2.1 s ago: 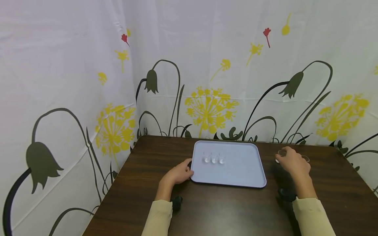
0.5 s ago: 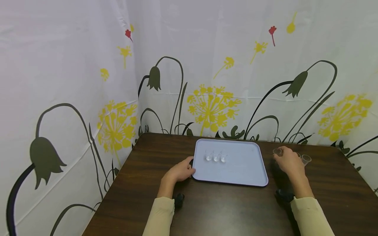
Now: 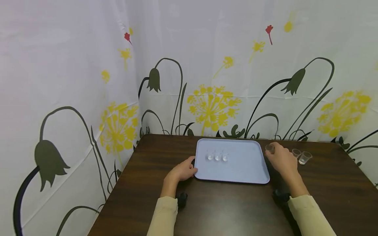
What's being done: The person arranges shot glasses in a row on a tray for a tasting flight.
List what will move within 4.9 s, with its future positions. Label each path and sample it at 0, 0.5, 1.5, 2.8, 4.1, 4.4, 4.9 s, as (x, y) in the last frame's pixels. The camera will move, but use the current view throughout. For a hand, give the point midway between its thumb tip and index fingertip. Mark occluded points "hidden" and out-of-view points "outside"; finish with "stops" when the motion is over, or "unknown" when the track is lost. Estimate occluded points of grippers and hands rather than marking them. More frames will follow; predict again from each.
clear shot glass: (269, 150) (256, 152) (235, 155) (232, 156) stops
right hand: (260, 149) (247, 150) (227, 154) (230, 156) (284, 149) (287, 150) (287, 151)

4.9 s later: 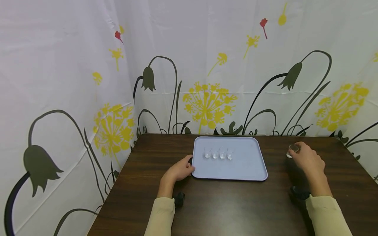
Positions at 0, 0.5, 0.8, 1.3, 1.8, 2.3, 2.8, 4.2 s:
clear shot glass: (292, 151) (289, 150) (285, 151) (282, 151) (264, 148) (247, 150) (239, 153) (238, 154)
right hand: (285, 148) (281, 149) (277, 150) (272, 149) (254, 147) (237, 148) (231, 151) (238, 155)

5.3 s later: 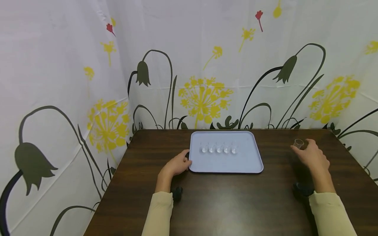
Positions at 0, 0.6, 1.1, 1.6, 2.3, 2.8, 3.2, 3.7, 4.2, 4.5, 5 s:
clear shot glass: (298, 144) (297, 145) (296, 145) (292, 145) (276, 142) (262, 141) (250, 144) (244, 147) stops
right hand: (290, 142) (290, 144) (291, 143) (286, 144) (269, 140) (255, 140) (243, 144) (237, 147) stops

